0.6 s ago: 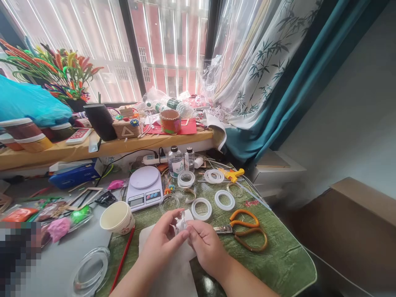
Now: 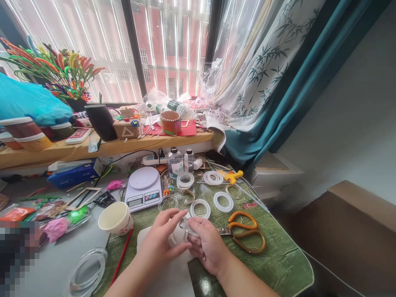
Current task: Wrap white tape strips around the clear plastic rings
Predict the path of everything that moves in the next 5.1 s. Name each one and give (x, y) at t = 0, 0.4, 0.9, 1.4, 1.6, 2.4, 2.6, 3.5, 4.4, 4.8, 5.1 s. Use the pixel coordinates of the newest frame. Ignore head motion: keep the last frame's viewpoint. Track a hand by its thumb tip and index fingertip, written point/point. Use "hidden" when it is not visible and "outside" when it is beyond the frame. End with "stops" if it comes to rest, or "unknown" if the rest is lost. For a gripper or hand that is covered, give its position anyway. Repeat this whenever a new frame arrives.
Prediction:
clear plastic ring: (181, 232) (169, 214) (184, 220) (174, 224) (184, 222) (169, 219) (161, 219) (176, 240) (179, 236) (177, 238) (175, 239)
white strip with brown backing: (190, 230) (190, 221) (189, 219) (189, 235) (190, 224) (193, 225) (196, 222) (192, 227) (193, 227) (192, 228) (185, 227)
left hand: (187, 242)/(188, 212) (173, 217)/(172, 201) (182, 228)/(186, 208) (176, 225)/(181, 211) (181, 229)/(187, 212) (166, 213)/(173, 204) (154, 205)/(169, 202) (176, 219)/(187, 220) (172, 230)/(190, 219) (175, 224)/(190, 224) (173, 232)/(184, 222)
right hand: (188, 219)/(190, 230) (190, 220)/(189, 236) (187, 219)/(188, 234) (184, 223)/(182, 227) (188, 217)/(187, 233) (194, 212)/(186, 220) (193, 213)/(189, 213) (185, 227)/(187, 227) (184, 227)/(189, 236) (181, 226)/(195, 239) (177, 226)/(185, 242)

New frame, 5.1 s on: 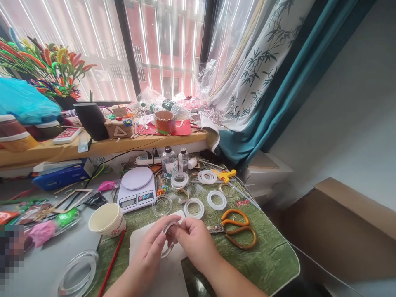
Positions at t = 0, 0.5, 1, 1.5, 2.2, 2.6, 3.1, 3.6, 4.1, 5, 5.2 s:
clear plastic ring: (168, 238) (168, 239) (164, 237) (166, 236) (163, 233) (169, 236) (164, 237) (165, 236) (171, 247) (169, 245) (168, 246)
white strip with brown backing: (179, 227) (182, 226) (173, 230) (176, 226) (186, 229) (174, 224) (175, 226) (168, 231) (174, 235) (172, 233) (173, 229)
left hand: (166, 232)/(177, 222) (168, 224)/(183, 227) (159, 221)/(176, 220) (165, 217)/(180, 227) (161, 213)/(177, 220) (168, 218)/(181, 224) (163, 216)/(178, 223) (164, 218)/(178, 222) (173, 219)/(187, 248) (174, 222)/(178, 249) (171, 222)/(181, 243)
right hand: (170, 226)/(178, 242) (171, 229)/(189, 239) (169, 230)/(179, 246) (172, 231)/(181, 248) (181, 216)/(180, 228) (175, 224)/(181, 235) (175, 227)/(184, 242) (170, 233)/(179, 247) (173, 237)/(187, 239) (175, 232)/(189, 244) (175, 231)/(190, 242)

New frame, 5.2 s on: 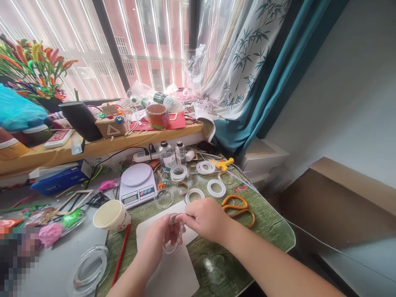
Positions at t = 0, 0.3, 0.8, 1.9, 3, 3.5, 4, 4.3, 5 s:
clear plastic ring: (171, 234) (172, 231) (168, 231) (165, 220) (178, 218) (165, 210) (179, 215) (180, 220) (174, 224)
white strip with brown backing: (175, 219) (173, 221) (172, 228) (194, 210) (193, 209) (186, 214) (191, 221) (185, 214) (178, 226)
left hand: (172, 212)/(184, 231) (169, 211)/(183, 220) (168, 210)/(182, 220) (165, 205)/(168, 201) (171, 210)/(177, 217) (165, 205)/(167, 207) (182, 224)/(180, 225) (184, 227)/(183, 231) (179, 233)/(181, 209)
right hand: (178, 220)/(192, 229) (175, 226)/(181, 239) (175, 223)/(186, 234) (194, 201)/(192, 213) (187, 213)/(187, 215) (182, 217)/(179, 220) (183, 210)/(186, 221) (180, 220)/(189, 229) (179, 228)/(184, 246)

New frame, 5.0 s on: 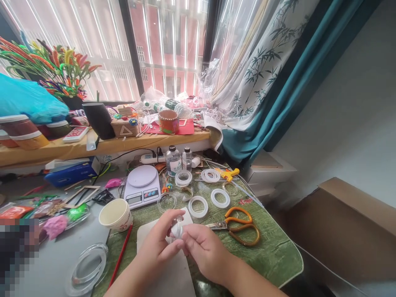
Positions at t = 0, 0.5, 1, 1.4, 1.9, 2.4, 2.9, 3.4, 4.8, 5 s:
clear plastic ring: (178, 229) (178, 229) (180, 239) (178, 229) (179, 224) (178, 218) (176, 221) (166, 218) (162, 224) (165, 225)
white strip with brown backing: (182, 232) (185, 223) (186, 229) (183, 225) (185, 219) (183, 218) (180, 218) (177, 215) (165, 235) (180, 247)
left hand: (183, 240)/(185, 215) (188, 240)/(183, 207) (191, 252)/(189, 214) (187, 239)/(182, 210) (184, 232)/(182, 209) (180, 223)/(180, 209) (175, 217)/(179, 210) (162, 202)/(176, 203) (159, 211)/(165, 206) (173, 218)/(172, 206)
right hand: (183, 234)/(186, 254) (185, 215)/(180, 227) (185, 216)/(181, 229) (184, 221)/(186, 243) (185, 221)/(192, 244) (181, 227)/(184, 244) (178, 236)/(173, 242) (189, 227)/(175, 217) (161, 235)/(153, 248) (169, 225)/(169, 238)

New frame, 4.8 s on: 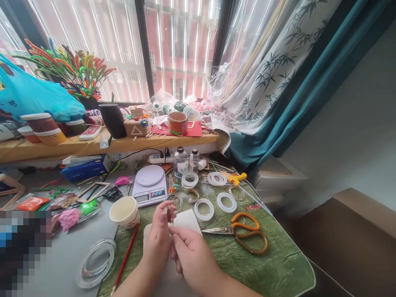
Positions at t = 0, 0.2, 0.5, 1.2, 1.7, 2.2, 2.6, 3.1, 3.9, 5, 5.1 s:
clear plastic ring: (170, 223) (173, 224) (184, 222) (172, 219) (175, 227) (177, 232) (173, 228) (173, 228) (168, 219) (179, 227) (180, 228)
white strip with brown backing: (172, 233) (188, 246) (187, 220) (170, 230) (182, 224) (182, 229) (178, 224) (177, 225) (178, 217) (179, 220) (181, 220)
left hand: (167, 210)/(172, 205) (181, 217)/(179, 205) (189, 227)/(189, 207) (166, 204)/(177, 202) (176, 208)/(186, 212) (179, 212)/(189, 216) (174, 207)/(182, 213) (172, 208)/(181, 213) (160, 206)/(171, 206) (177, 213)/(185, 213) (178, 213)/(186, 213)
right hand: (168, 233)/(161, 246) (177, 224)/(176, 237) (184, 221)/(187, 231) (174, 238)/(168, 230) (194, 225)/(182, 220) (199, 232)/(184, 227) (190, 237)/(177, 221) (188, 241)/(176, 225) (188, 227)/(176, 213) (179, 222)/(188, 238) (180, 221)/(189, 237)

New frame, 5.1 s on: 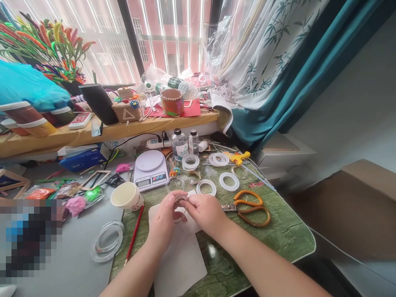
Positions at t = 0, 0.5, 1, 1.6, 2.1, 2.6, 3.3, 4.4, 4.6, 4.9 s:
clear plastic ring: (180, 209) (181, 217) (181, 195) (186, 193) (185, 195) (186, 196) (184, 203) (182, 198) (183, 192) (182, 202)
left hand: (176, 196)/(185, 195) (183, 197)/(187, 191) (180, 198)/(182, 209) (175, 196)/(179, 207) (179, 205)/(181, 215) (184, 210)/(184, 221) (176, 199)/(179, 217) (174, 193)/(176, 207) (179, 198)/(180, 209) (176, 199)/(176, 216)
right hand: (180, 202)/(190, 216) (186, 206)/(195, 208) (183, 196)/(190, 206) (184, 195)/(192, 203) (180, 200)/(191, 215) (188, 198)/(204, 203) (183, 207)/(200, 213) (181, 198)/(191, 204) (179, 194)/(184, 206) (181, 201)/(193, 201)

